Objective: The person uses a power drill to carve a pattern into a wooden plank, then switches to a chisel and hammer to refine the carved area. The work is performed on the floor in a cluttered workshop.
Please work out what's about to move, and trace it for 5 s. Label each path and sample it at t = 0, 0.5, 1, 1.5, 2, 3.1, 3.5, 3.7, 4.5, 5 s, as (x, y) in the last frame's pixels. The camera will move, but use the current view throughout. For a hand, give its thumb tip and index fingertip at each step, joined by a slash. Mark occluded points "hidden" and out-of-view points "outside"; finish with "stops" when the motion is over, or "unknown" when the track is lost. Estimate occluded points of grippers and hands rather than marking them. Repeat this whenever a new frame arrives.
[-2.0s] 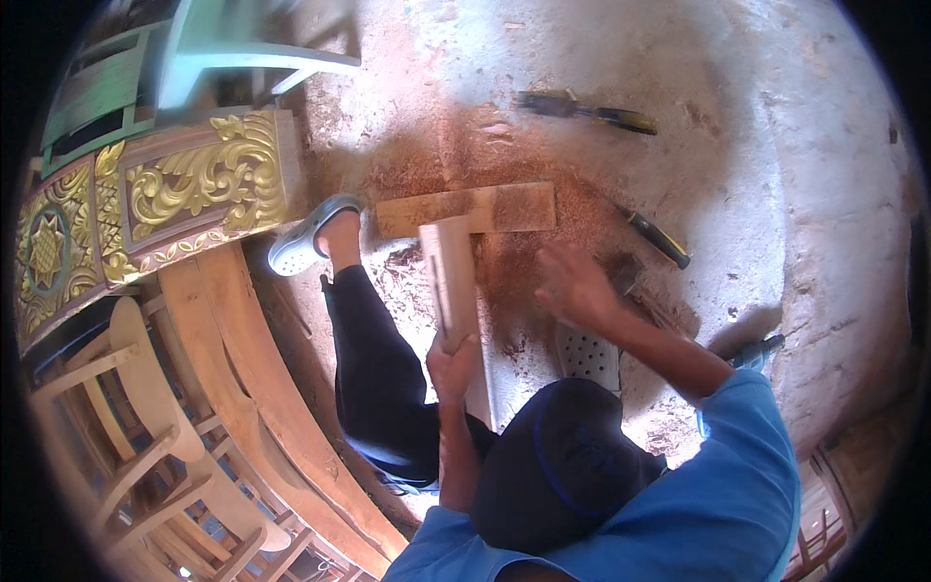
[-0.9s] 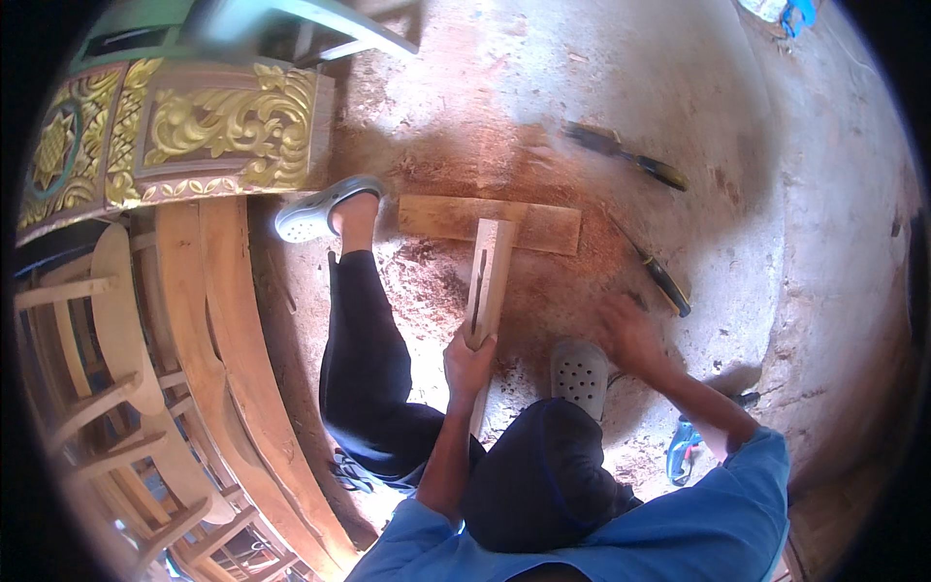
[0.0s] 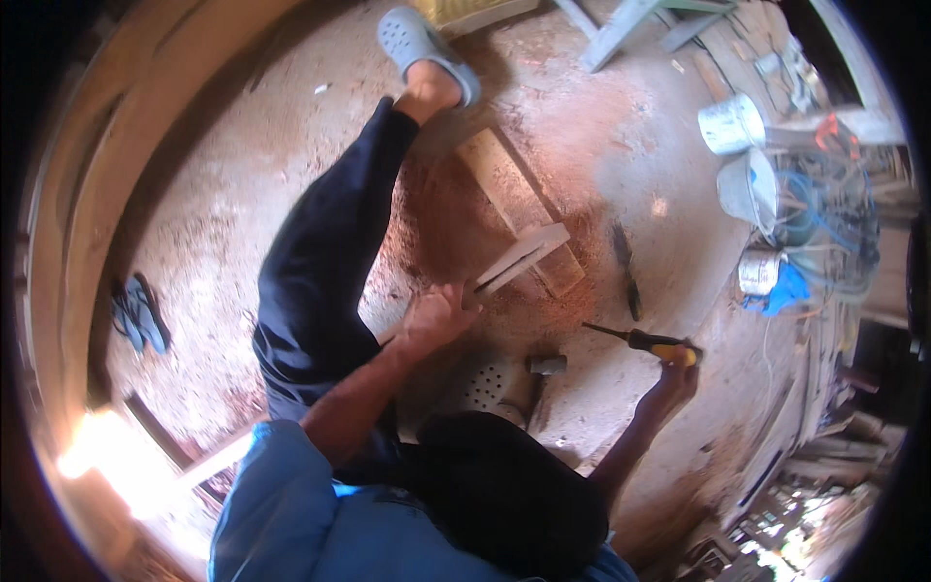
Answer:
chisel with black and yellow handle: (646, 342) (607, 262) (564, 263) (569, 260) (586, 235) (568, 244) (579, 249) (560, 246) (554, 261) (571, 243)
right hand: (677, 348)/(678, 339) (651, 237)/(652, 245) (547, 244)/(554, 246) (555, 230)/(564, 240) (605, 199)/(608, 208) (582, 208)/(582, 220) (589, 218)/(588, 225) (566, 219)/(568, 227) (550, 227)/(559, 232) (575, 209)/(578, 213)

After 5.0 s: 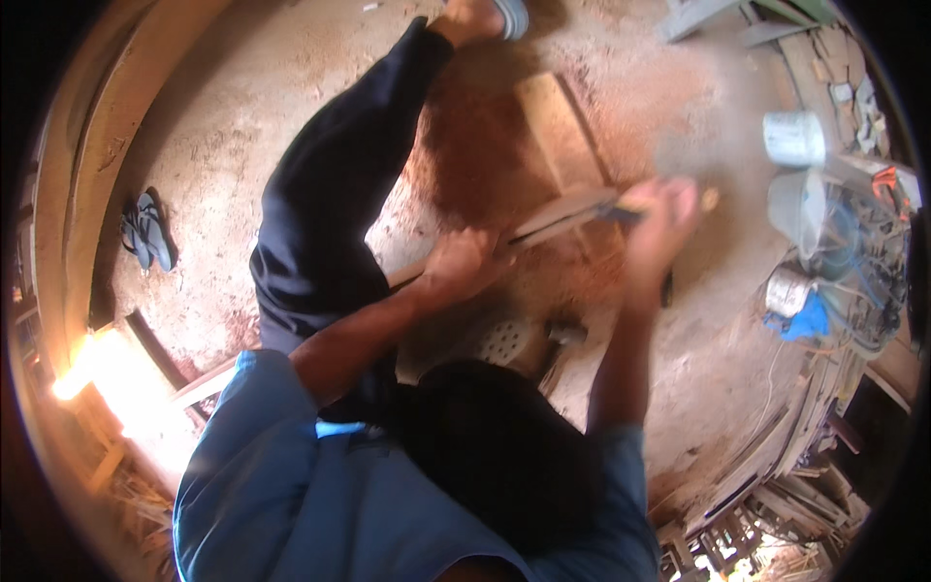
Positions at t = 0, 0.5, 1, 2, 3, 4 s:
long wooden plank with a slot: (521, 236) (520, 234) (520, 236) (495, 256) stops
chisel with black and yellow handle: (630, 214) (623, 208) (614, 217) (617, 215) (650, 216) (628, 216)
short heavy hammer: (561, 346) (561, 346) (561, 346) (561, 346) (630, 351) (753, 295)
left hand: (506, 260)/(497, 225) (511, 257)/(503, 221) (513, 262)/(504, 222) (548, 250)/(538, 199) (638, 252)/(651, 228) (630, 251)/(647, 226)
right hand: (638, 178)/(641, 183) (635, 174)/(643, 183) (641, 175)/(648, 184) (612, 181)/(629, 184) (610, 355)/(613, 359) (714, 297)/(729, 286)

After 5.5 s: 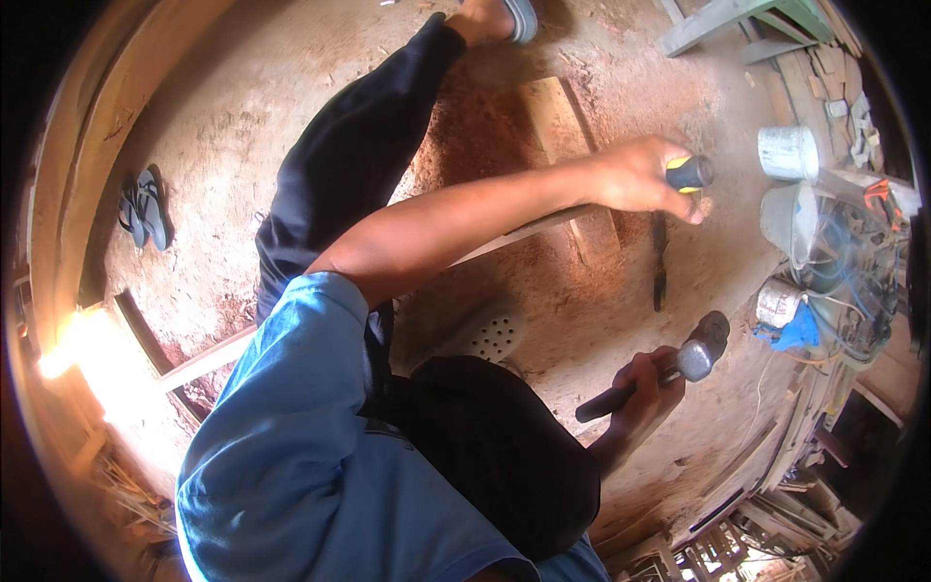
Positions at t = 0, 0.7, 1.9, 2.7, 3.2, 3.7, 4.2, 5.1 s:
chisel with black and yellow handle: (676, 175) (650, 203) (645, 201) (639, 205) (612, 216) (654, 199) (652, 198) (680, 178)
short heavy hammer: (678, 364) (668, 348) (703, 254) (744, 274) (641, 304) (555, 366) stops
left hand: (701, 227)/(678, 199) (662, 246)/(665, 220) (658, 247)/(664, 222) (645, 242)/(650, 222) (621, 249)/(620, 234) (665, 227)/(661, 211) (657, 218)/(636, 215) (707, 227)/(689, 202)
right hand: (642, 355)/(649, 355) (634, 342)/(644, 343) (687, 260)/(698, 251) (701, 262)/(714, 250) (618, 317)/(624, 320) (546, 381)/(554, 380) stops

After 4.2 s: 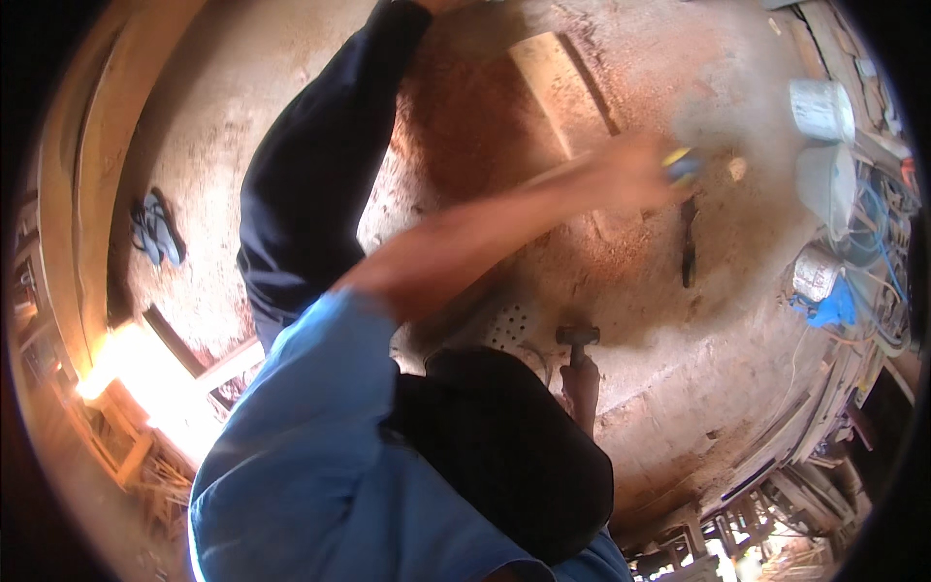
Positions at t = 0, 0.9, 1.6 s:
chisel with black and yellow handle: (673, 167) (703, 153) (664, 298)
short heavy hammer: (577, 349) (580, 347) (578, 378)
left hand: (680, 192)/(656, 187) (736, 218)/(716, 181) (606, 296)/(598, 227)
right hand: (566, 368)/(570, 367) (569, 365)/(574, 363) (629, 303)/(645, 283)

